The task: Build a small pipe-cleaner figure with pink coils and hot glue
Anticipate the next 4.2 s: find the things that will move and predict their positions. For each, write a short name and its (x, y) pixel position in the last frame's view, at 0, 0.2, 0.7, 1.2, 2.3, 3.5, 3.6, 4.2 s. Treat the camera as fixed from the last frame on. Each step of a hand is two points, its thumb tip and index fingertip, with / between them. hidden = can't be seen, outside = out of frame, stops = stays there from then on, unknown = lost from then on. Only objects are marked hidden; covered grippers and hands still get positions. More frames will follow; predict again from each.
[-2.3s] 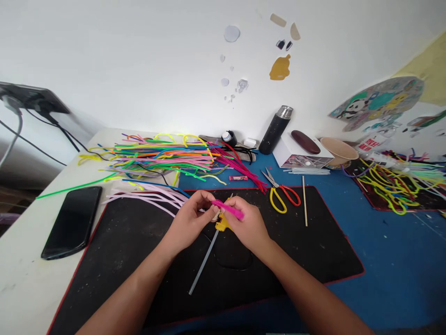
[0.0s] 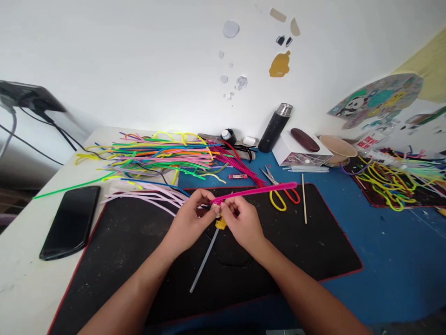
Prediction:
left hand: (220, 206)/(215, 203) (221, 205)/(214, 204) (218, 207)/(212, 204) (217, 204)/(207, 202) (215, 203)/(207, 201) (215, 203)/(207, 201) (215, 203)/(206, 201) (215, 200)/(208, 191)

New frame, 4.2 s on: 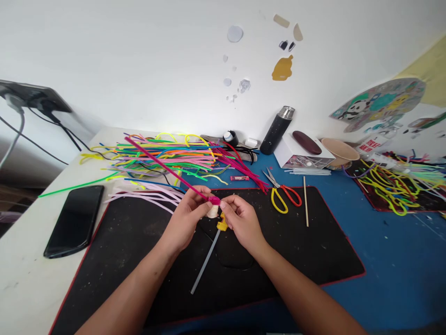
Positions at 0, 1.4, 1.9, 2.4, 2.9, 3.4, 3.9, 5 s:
cream coil figure with long pink pipe cleaner: (213, 204) (208, 197) stops
yellow hot glue gun: (222, 225) (222, 225) (222, 225) (227, 215) (224, 209) (222, 194) (219, 186) (219, 186)
left hand: (217, 201)/(210, 193) (210, 193)/(208, 191) (209, 194)/(207, 191) (207, 193)/(203, 189) (204, 190)/(201, 187) (205, 190)/(201, 186) (208, 192)/(205, 190) (209, 192)/(205, 189)
right hand: (219, 201)/(220, 208) (215, 195)/(212, 193) (215, 195)/(213, 196) (231, 223)/(231, 211) (230, 223)/(228, 209) (229, 201)/(225, 196) (212, 192)/(209, 194) (211, 190)/(210, 196)

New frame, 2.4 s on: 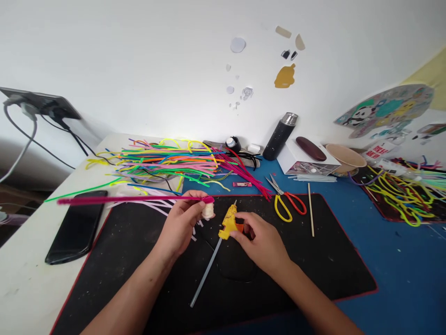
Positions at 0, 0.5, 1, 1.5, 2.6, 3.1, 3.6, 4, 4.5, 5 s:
yellow hot glue gun: (229, 223) (226, 217) (224, 201) (222, 194) stops
left hand: (209, 200)/(205, 196) (206, 198)/(203, 194) (207, 197)/(203, 193) (210, 200)/(207, 197) (211, 200)/(207, 196) (210, 200)/(208, 196) (213, 203)/(213, 195) (215, 206)/(216, 194) (214, 203)/(214, 195) (214, 203)/(211, 195)
right hand: (233, 231)/(233, 218) (233, 231)/(230, 217) (231, 208)/(228, 203) (214, 200)/(211, 201) (213, 198)/(212, 203) (212, 199)/(208, 201) (212, 201)/(210, 204) (215, 199)/(213, 203) (215, 200)/(213, 208) (214, 201)/(211, 204)

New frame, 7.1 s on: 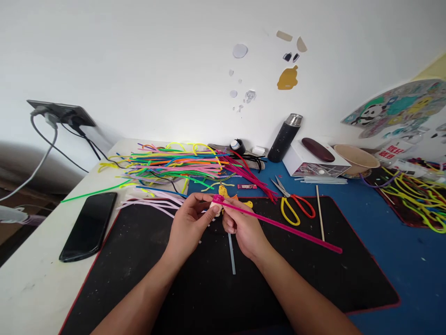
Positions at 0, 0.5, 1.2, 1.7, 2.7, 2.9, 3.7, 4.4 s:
left hand: (220, 205)/(213, 201) (219, 205)/(213, 201) (219, 204)/(214, 202) (220, 205)/(217, 200) (218, 205)/(211, 201) (216, 202)/(209, 200) (214, 200)/(208, 192) (210, 200)/(207, 187)
right hand: (222, 201)/(218, 204) (224, 202)/(222, 209) (221, 203)/(216, 201) (223, 203)/(217, 201) (224, 200)/(223, 206) (226, 199)/(225, 201) (231, 195)/(221, 202) (231, 195)/(220, 200)

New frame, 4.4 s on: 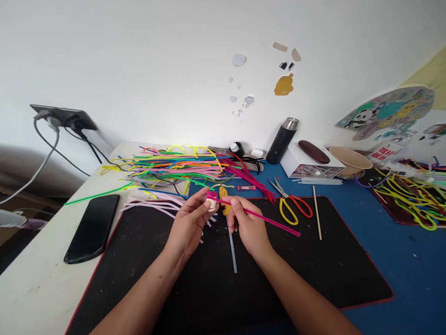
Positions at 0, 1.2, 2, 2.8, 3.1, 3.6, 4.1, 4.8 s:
left hand: (212, 201)/(208, 189) (212, 201)/(208, 191) (209, 199)/(206, 190) (210, 201)/(209, 189) (211, 202)/(213, 189) (211, 214)/(217, 191) (215, 218)/(220, 191) (217, 221)/(220, 193)
right hand: (233, 196)/(221, 201) (231, 194)/(231, 212) (233, 195)/(236, 215) (236, 194)/(238, 212) (236, 194)/(240, 213) (236, 194)/(239, 211) (238, 194)/(240, 212) (237, 196)/(243, 214)

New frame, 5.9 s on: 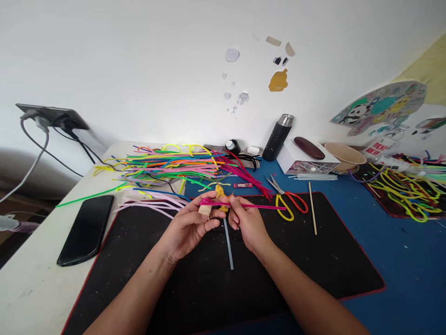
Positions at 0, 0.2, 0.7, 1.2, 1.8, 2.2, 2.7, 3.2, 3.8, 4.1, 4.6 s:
cream coil figure with long pink pipe cleaner: (206, 205) (206, 206) (210, 206) (210, 202) (210, 201) (209, 202) (209, 201) (210, 201) (207, 203) (207, 204) (196, 196)
left hand: (210, 218)/(216, 195) (209, 211)/(217, 193) (214, 210)/(215, 199) (209, 201)/(210, 190) (209, 201)/(210, 193) (205, 200)/(208, 193) (208, 199)/(208, 193) (208, 199)/(209, 191) (215, 207)/(212, 195) (216, 208)/(213, 195) (202, 194)/(202, 189)
right hand: (230, 195)/(232, 211) (231, 194)/(231, 211) (233, 193)/(238, 212) (234, 194)/(238, 213) (231, 198)/(230, 214) (226, 206)/(222, 219) (216, 214)/(216, 226) (223, 209)/(223, 221) (224, 210)/(223, 221) (220, 214)/(220, 226) (219, 216)/(219, 220)

